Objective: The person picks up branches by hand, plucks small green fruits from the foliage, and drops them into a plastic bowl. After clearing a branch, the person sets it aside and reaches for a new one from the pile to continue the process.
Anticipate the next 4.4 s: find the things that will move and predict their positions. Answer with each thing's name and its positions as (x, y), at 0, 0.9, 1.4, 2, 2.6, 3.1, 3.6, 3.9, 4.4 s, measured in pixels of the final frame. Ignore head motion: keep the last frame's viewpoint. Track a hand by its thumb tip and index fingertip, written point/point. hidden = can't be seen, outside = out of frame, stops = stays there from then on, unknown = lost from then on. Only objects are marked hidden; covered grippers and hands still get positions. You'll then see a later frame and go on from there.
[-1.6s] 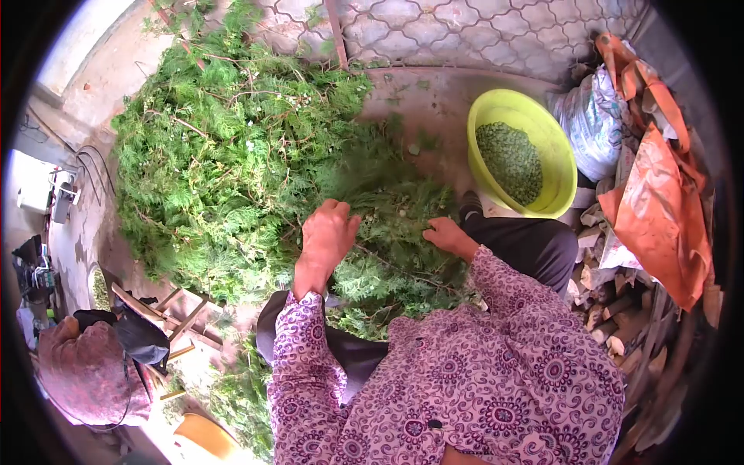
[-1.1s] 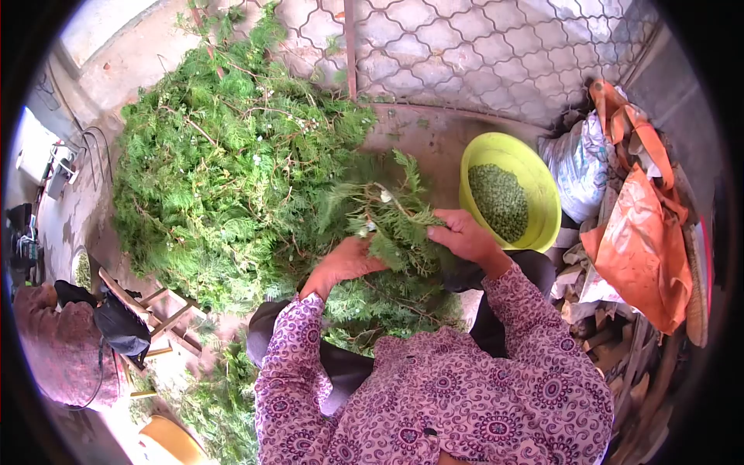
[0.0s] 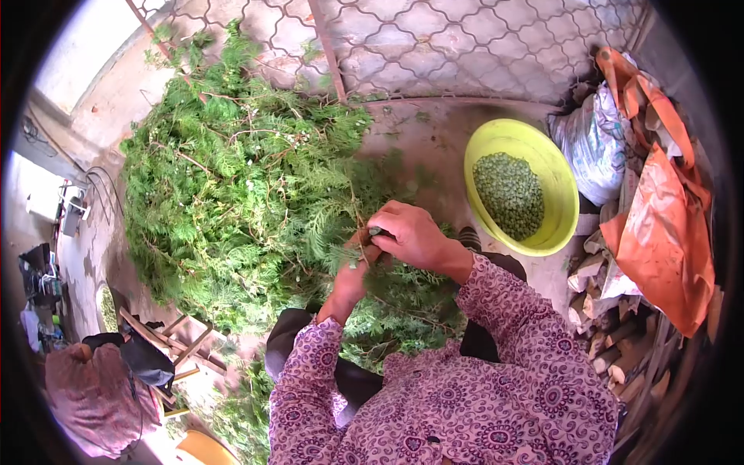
small leafy cypress sprig: (358, 227) (362, 210) (328, 201) (338, 205) (328, 211) (324, 218) (331, 215) stops
few small green fruits: hidden hidden (389, 247) (368, 238) (360, 246) (386, 244) (376, 241) (380, 247) hidden
left hand: (376, 243)/(379, 231) (370, 225)/(374, 223) (337, 222)/(338, 220) (342, 222)/(349, 219) (346, 229)/(344, 228) (338, 227)/(336, 227) (351, 228)/(349, 230) (338, 227)/(337, 231) (352, 226)/(351, 228)
right hand: (381, 239)/(375, 226) (382, 236)/(381, 239) (393, 251)/(387, 253) (375, 239)/(378, 238) (371, 243)/(378, 250) (392, 238)/(384, 241) (366, 251)/(372, 240) (369, 257)/(371, 253) (379, 223)/(379, 225)

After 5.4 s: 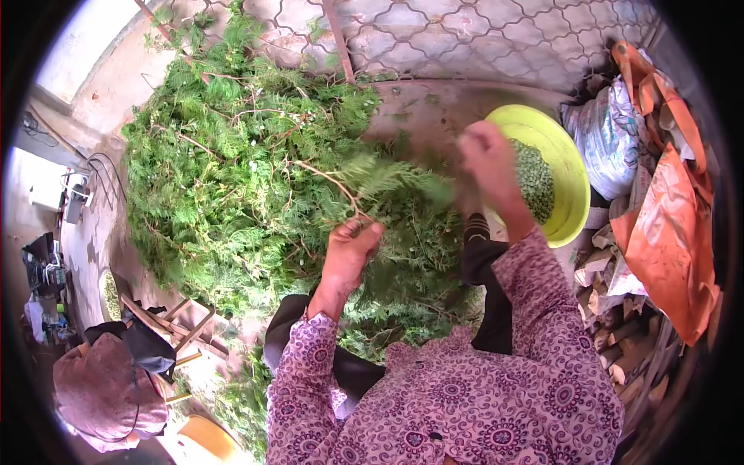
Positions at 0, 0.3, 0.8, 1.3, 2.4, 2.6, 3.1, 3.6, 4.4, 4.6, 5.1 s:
small leafy cypress sprig: (363, 192) (341, 202) (355, 196) (221, 242) hidden hidden hidden hidden hidden hidden hidden
large forked cypress branch: (409, 299) (409, 299) (409, 299) hidden (361, 274) (355, 267) (377, 277) (319, 280) (333, 207) (331, 207) (334, 182)
left hand: (378, 226)/(377, 226) (338, 200)/(347, 201) (363, 215)/(364, 205) (388, 291)/(388, 282) (381, 299)/(385, 290) (380, 296)/(382, 285) (354, 287)/(345, 283) (370, 274)/(351, 262) (347, 223)/(350, 220) (364, 220)/(351, 205) (389, 227)/(392, 217)
right hand: (464, 140)/(467, 134) (499, 146)/(508, 125) (388, 211)/(380, 201) (265, 285)/(248, 269) (384, 248)/(386, 247) (388, 267)/(391, 268) (423, 249)/(433, 260) (408, 257)/(420, 268) (461, 155)/(458, 151) (443, 155)/(442, 156) (390, 173)/(379, 181)

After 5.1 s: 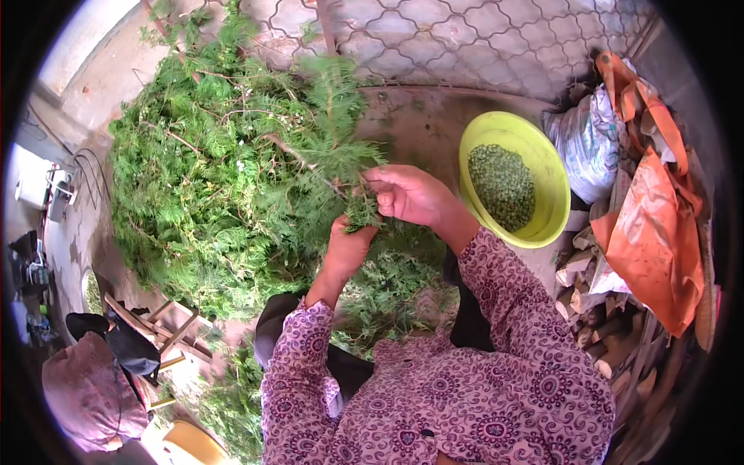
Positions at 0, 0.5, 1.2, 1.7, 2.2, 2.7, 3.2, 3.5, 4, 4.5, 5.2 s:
large forked cypress branch: (331, 174) (325, 187) (318, 197) (324, 197) (328, 193) (341, 190) (325, 194) (305, 197) (304, 208) (314, 214) (318, 222)
left hand: (378, 224)/(380, 214) (373, 224)/(367, 206) (338, 206)/(340, 198) (344, 212)/(344, 201) (343, 213)/(353, 214) (363, 244)/(371, 239) (337, 250)/(345, 228) (334, 238)/(330, 231) (327, 257)/(323, 240) (298, 234)/(272, 204) (348, 261)/(369, 234)
right hand: (381, 170)/(370, 177) (385, 173)/(369, 181) (396, 186)/(392, 186) (377, 216)/(375, 214) (386, 233)/(382, 229) (483, 151)/(492, 129) (370, 233)/(372, 220) (367, 225)/(365, 227) (348, 247)/(355, 239) (358, 235)/(356, 233) (374, 242)/(373, 249)

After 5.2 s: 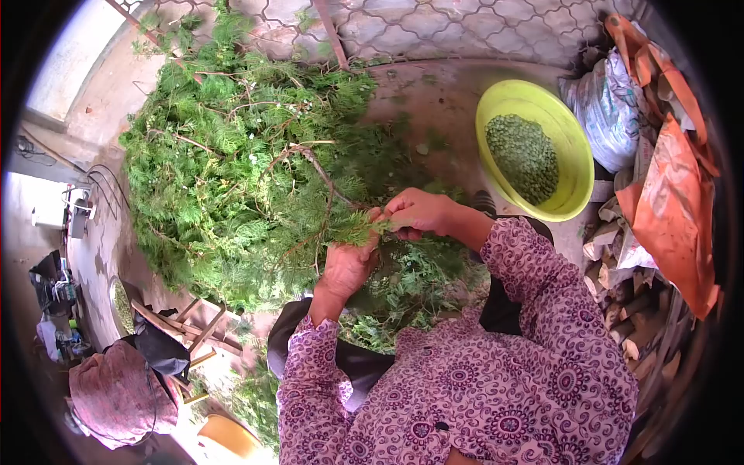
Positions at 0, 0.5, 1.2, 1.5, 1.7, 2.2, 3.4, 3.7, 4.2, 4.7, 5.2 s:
large forked cypress branch: (331, 209) (329, 205) (345, 194) (339, 196) (342, 192) (352, 198) (343, 208) (353, 208) (355, 214) (366, 215) (357, 215)
cluster of small green fruits: hidden (347, 207) (376, 201) (371, 202) (362, 203) (366, 208) (379, 211) (377, 213) (392, 226) (393, 234) (392, 224)
left hand: (366, 247)/(384, 218) (372, 209)/(372, 196) (389, 205)/(389, 208) (383, 205)/(381, 204) (377, 203)/(375, 206) (379, 214)/(380, 212) (399, 218)/(396, 209) (397, 222)/(396, 215) (407, 238)/(407, 225) (407, 245)/(409, 234) (402, 236)/(403, 231)
right hand: (391, 226)/(390, 233) (403, 228)/(401, 225) (397, 206)/(395, 193) (396, 202)/(396, 200) (394, 203)/(396, 210) (407, 193)/(401, 192) (397, 216)/(402, 210) (411, 201)/(410, 211) (400, 217)/(402, 215) (404, 206)/(405, 216) (406, 231)/(401, 216)

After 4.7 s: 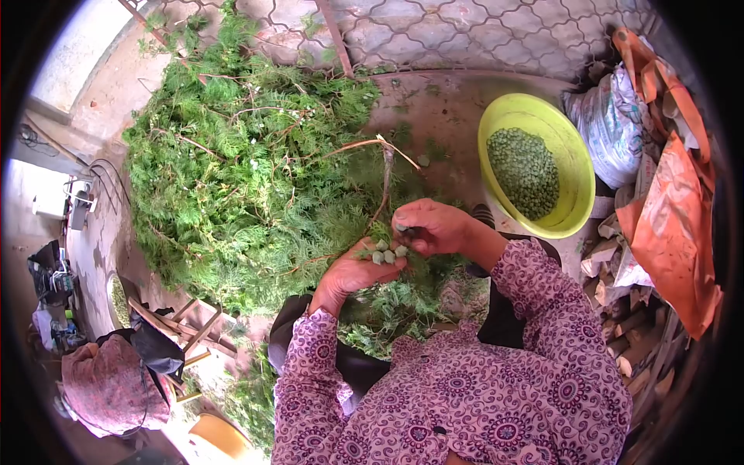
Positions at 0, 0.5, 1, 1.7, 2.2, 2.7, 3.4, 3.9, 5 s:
large forked cypress branch: (363, 230) (353, 230) (364, 230) (350, 236) (357, 234) (347, 239) (367, 229) (368, 232) (398, 216)
cluster of small green fruits: (388, 251) (388, 241) (383, 248) (393, 231) (410, 227) (403, 228) (449, 175) hidden hidden
left hand: (402, 262)/(404, 251) (397, 253)/(398, 248) (400, 251)/(396, 255) (395, 246)/(398, 245) (400, 249)/(402, 255) (401, 251)/(403, 253) (405, 250)/(407, 258) (408, 259)/(410, 258) (340, 249)/(336, 236)
right hand: (400, 224)/(401, 234) (401, 249)/(397, 234) (405, 226)/(403, 227) (394, 248)/(397, 230) (412, 225)/(405, 233) (396, 250)/(393, 235) (447, 175)/(443, 172) (518, 127)/(523, 129) (420, 180)/(417, 182)

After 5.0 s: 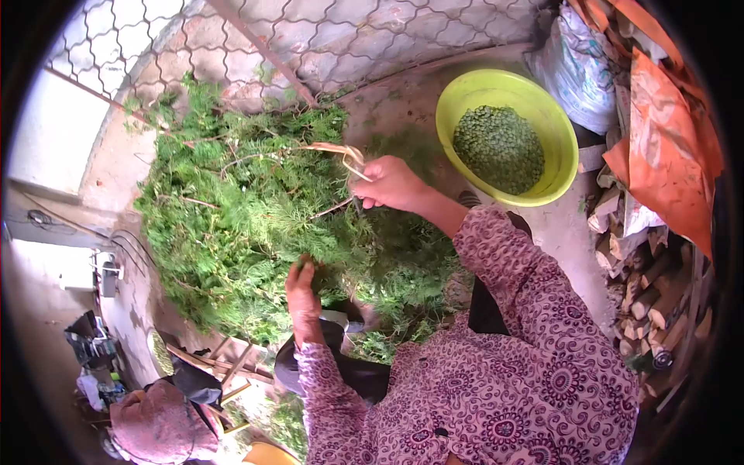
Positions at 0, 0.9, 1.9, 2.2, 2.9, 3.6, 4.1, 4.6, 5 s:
large forked cypress branch: (343, 227) (358, 266) (365, 257) (350, 271) (332, 291) (334, 299) (351, 287) (363, 284) (360, 286)
left hand: (311, 265)/(309, 255) (325, 296)/(320, 289) (314, 309)/(321, 295) (272, 314)/(276, 293) (251, 326)/(255, 298) (262, 338)/(264, 311) (310, 312)/(338, 300) (311, 327)/(340, 306) (319, 336)/(351, 314)
right hand: (353, 191)/(354, 193) (398, 203)/(395, 200) (400, 217)/(395, 212) (423, 278)/(421, 272) (438, 298)/(434, 291) (410, 290)/(410, 296) (411, 231)/(416, 247) (425, 315)/(398, 295) (419, 325)/(404, 307)

